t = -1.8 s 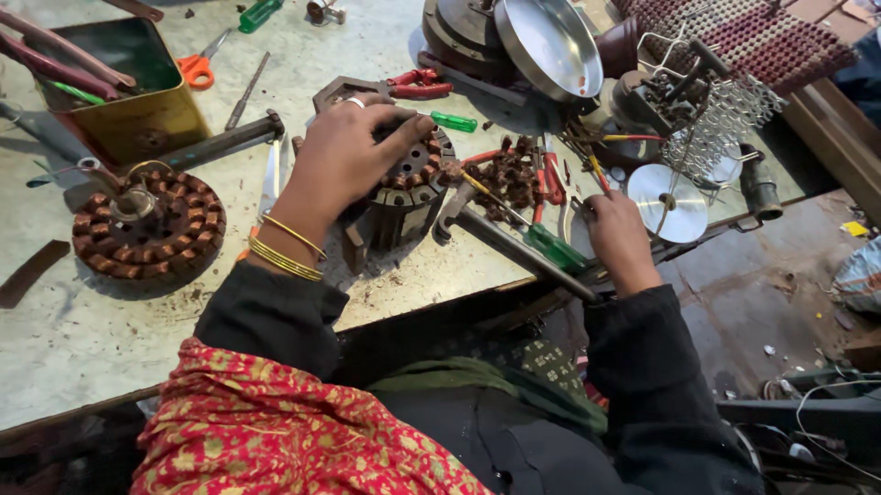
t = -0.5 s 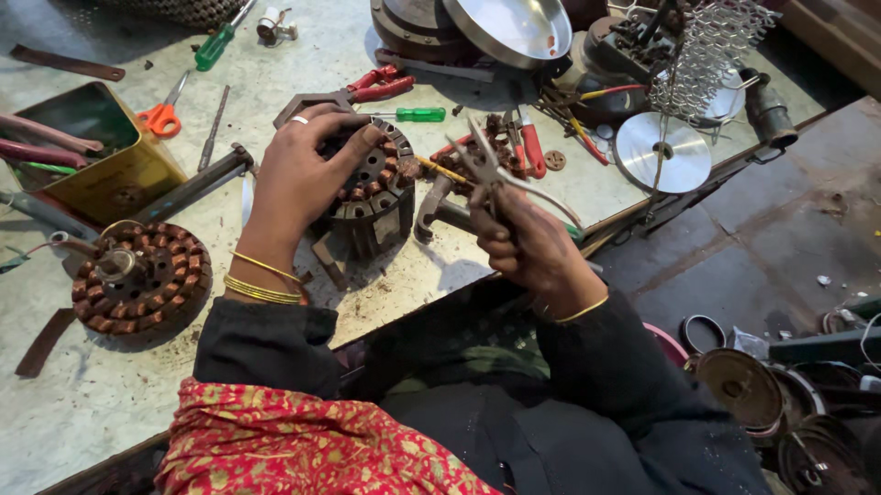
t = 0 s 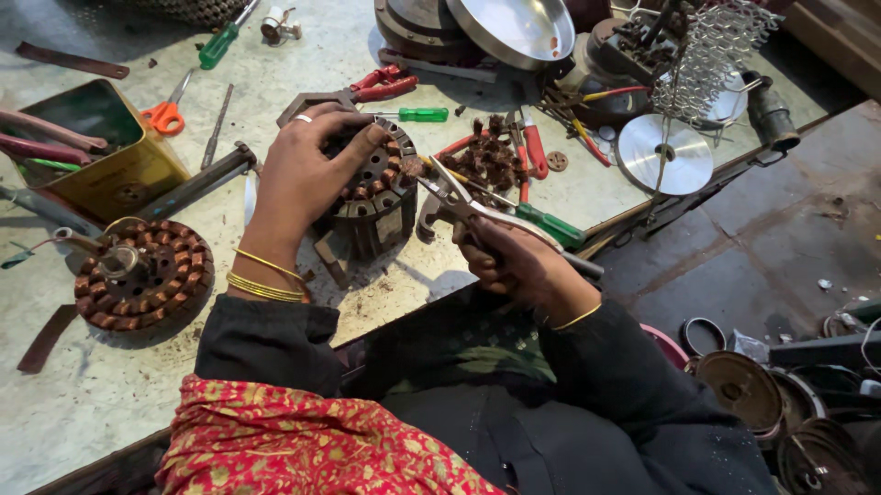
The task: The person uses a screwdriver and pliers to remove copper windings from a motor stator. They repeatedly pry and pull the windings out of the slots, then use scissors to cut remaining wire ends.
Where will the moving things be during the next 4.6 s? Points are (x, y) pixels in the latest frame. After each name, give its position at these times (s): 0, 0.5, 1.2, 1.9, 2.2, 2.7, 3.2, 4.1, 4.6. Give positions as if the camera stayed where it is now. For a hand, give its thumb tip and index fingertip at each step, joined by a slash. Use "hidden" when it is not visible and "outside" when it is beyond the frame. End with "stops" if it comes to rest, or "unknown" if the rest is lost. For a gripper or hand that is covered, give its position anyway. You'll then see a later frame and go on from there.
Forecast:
metal long-nose pliers: (471, 209) (474, 203) (469, 201) (454, 196) (452, 186) (452, 190) (444, 194) (440, 178) (445, 164)
left hand: (384, 134)/(366, 122) (386, 136)/(364, 123) (386, 136)/(365, 123) (378, 137)/(361, 124) (378, 137)/(360, 124) (391, 141)/(365, 121) (384, 154)/(366, 136) (379, 138)/(363, 137) (384, 129)/(365, 129)
right hand: (480, 220)/(460, 241) (490, 219)/(468, 235) (475, 207)/(459, 228) (481, 257)/(447, 183) (483, 231)/(451, 176) (472, 225)/(447, 175) (478, 221)/(443, 181) (473, 189)/(452, 149) (478, 162)/(466, 131)

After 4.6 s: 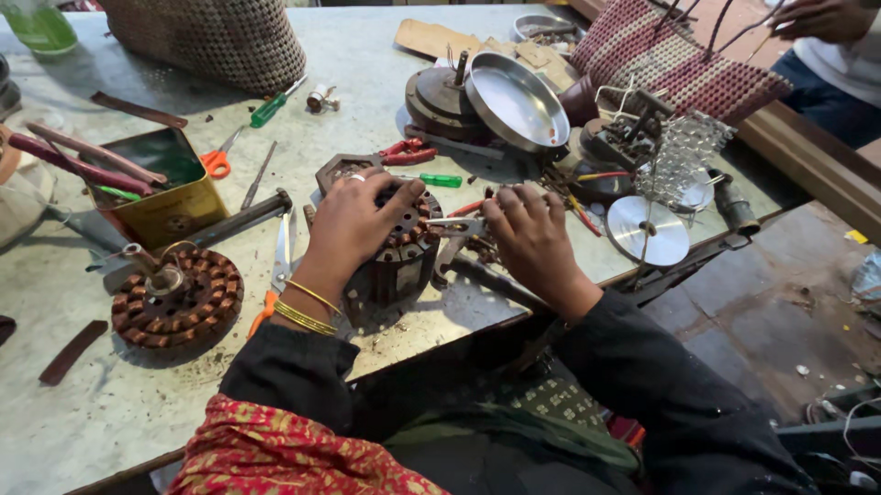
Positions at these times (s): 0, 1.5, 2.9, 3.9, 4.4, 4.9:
metal long-nose pliers: (465, 224) (463, 252) (464, 254) (469, 234) (464, 232) (470, 248)
left hand: (419, 190)/(398, 189) (422, 199)/(400, 185) (421, 195)/(399, 187) (423, 196)/(406, 186) (443, 222)/(452, 195) (443, 229)/(445, 206)
right hand: (494, 225)/(487, 198) (460, 278)/(460, 283) (468, 281)/(465, 269) (488, 261)/(482, 226) (480, 264)/(481, 227) (476, 273)/(472, 247)

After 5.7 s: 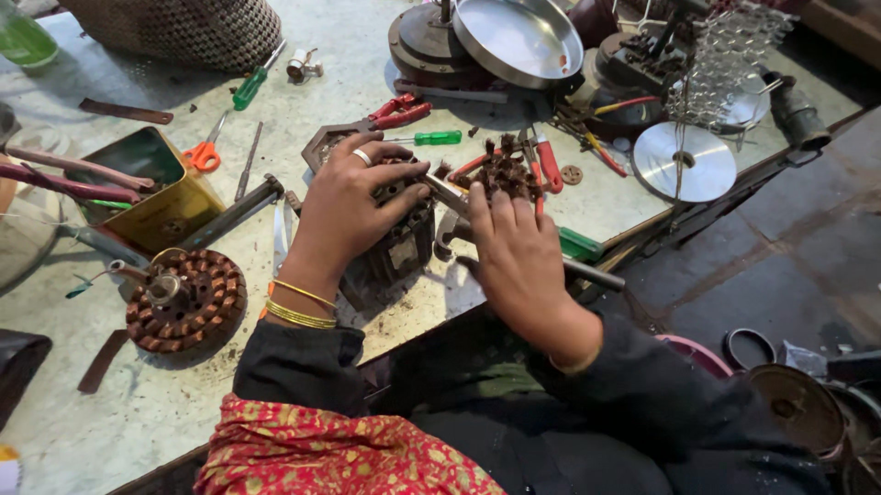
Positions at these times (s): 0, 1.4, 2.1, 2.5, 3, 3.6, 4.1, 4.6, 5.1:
metal long-nose pliers: (452, 195) (442, 220) (452, 205) (447, 219) (449, 226) (464, 223) (465, 220) (463, 195) (454, 190)
left hand: (424, 193)/(421, 168) (404, 166)/(365, 147) (404, 165)/(367, 143) (407, 166)/(371, 146) (418, 187)/(382, 152) (423, 200)/(390, 154) (424, 191)/(389, 155) (425, 189)/(388, 154) (432, 245)/(382, 149)
right hand: (484, 246)/(481, 189) (452, 239)/(454, 277) (475, 237)/(475, 195) (459, 232)/(451, 265) (463, 245)/(464, 281) (455, 264)/(474, 228) (469, 262)/(486, 212) (488, 216)/(477, 166) (484, 207)/(478, 159)

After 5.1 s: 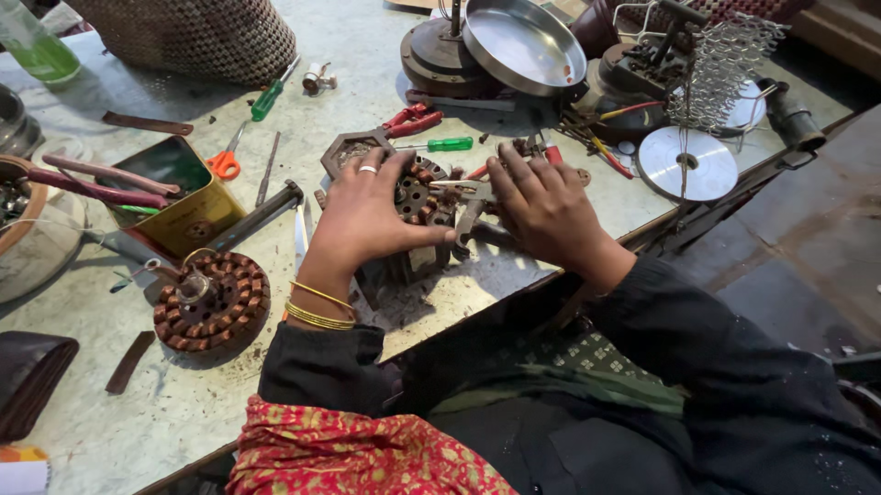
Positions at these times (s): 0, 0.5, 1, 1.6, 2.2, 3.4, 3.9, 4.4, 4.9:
metal long-nose pliers: (471, 188) (496, 200) (511, 201) (523, 154) (554, 112) hidden (589, 157) (590, 186) (590, 186)
partly stripped motor stator: (410, 197) (410, 197) (410, 197) (410, 197) (410, 197) (410, 197) (410, 197) (391, 207) (385, 212)
small clump of copper winding: (438, 188) (462, 186) (483, 162) (498, 146) (511, 154) hidden hidden hidden hidden
left hand: (451, 242)/(400, 151) (447, 234)/(402, 153) (451, 235)/(405, 153) (446, 239)/(405, 158) (447, 237)/(404, 156) (511, 168)/(502, 148) (412, 159)/(383, 120) (336, 157)/(350, 142) (353, 165)/(366, 159)
right hand: (500, 205)/(495, 158) (503, 223)/(508, 222) (517, 212)/(507, 217) (539, 162)/(537, 159) (544, 156)/(546, 145) (598, 150)/(595, 146) (579, 188)/(580, 182) (444, 229)/(438, 200) (448, 240)/(430, 225)

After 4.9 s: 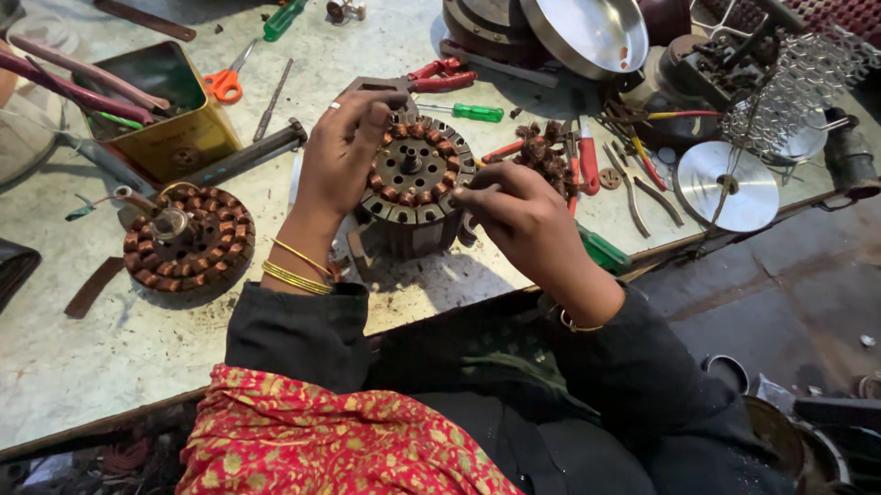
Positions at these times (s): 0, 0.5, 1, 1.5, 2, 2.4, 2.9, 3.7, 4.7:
partly stripped motor stator: (412, 169) (418, 166) (414, 167) (417, 166) (413, 167) (420, 166) (429, 165) stops
left hand: (385, 107)/(398, 101) (390, 102)/(404, 104) (391, 105)/(402, 107) (393, 103)/(401, 104) (391, 104)/(399, 106) (423, 250)/(422, 129) (441, 237)/(421, 81) (443, 242)/(428, 111) (441, 249)/(428, 117)
right hand: (473, 214)/(457, 194) (473, 207)/(472, 190) (475, 205)/(468, 183) (476, 216)/(470, 181) (464, 222)/(473, 193) (470, 207)/(484, 194) (479, 213)/(489, 198) (549, 163)/(562, 148) (545, 158)/(558, 155)

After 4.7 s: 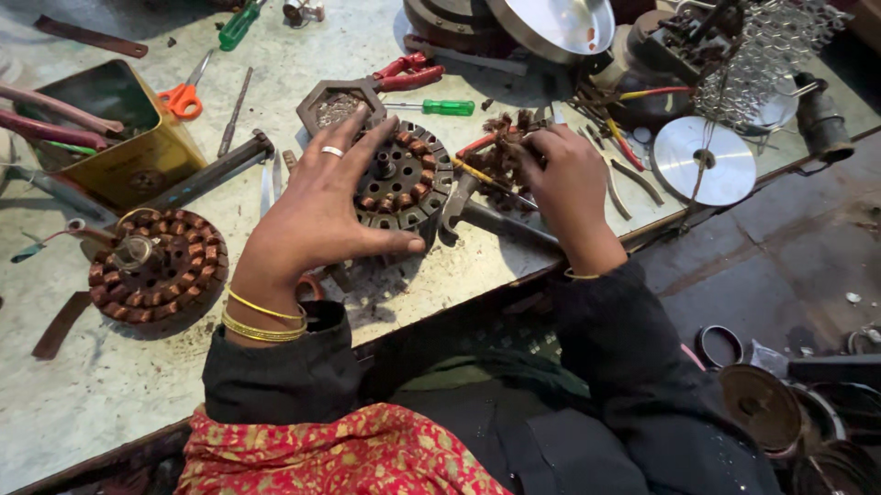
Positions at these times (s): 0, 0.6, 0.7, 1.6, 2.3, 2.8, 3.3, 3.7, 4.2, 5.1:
partly stripped motor stator: (394, 175) (392, 170) (392, 171) (391, 176) (365, 124) (286, 93) (314, 93) (343, 91) (350, 121) (381, 178)
left hand: (414, 254)/(387, 121) (413, 251)/(385, 114) (412, 254)/(383, 116) (418, 250)/(389, 115) (388, 180)/(291, 40) (205, 123)/(258, 74) (248, 117)/(302, 80) (329, 157)/(275, 49) (420, 195)/(287, 57) (407, 239)/(356, 92)
right hand: (514, 150)/(527, 145) (488, 197)/(494, 173) (475, 208)/(480, 183) (460, 226)/(461, 163) (440, 208)/(458, 107) (405, 184)/(416, 88) (345, 162)/(325, 78) (422, 165)/(436, 96) (438, 192)/(451, 140) (579, 263)/(591, 238)

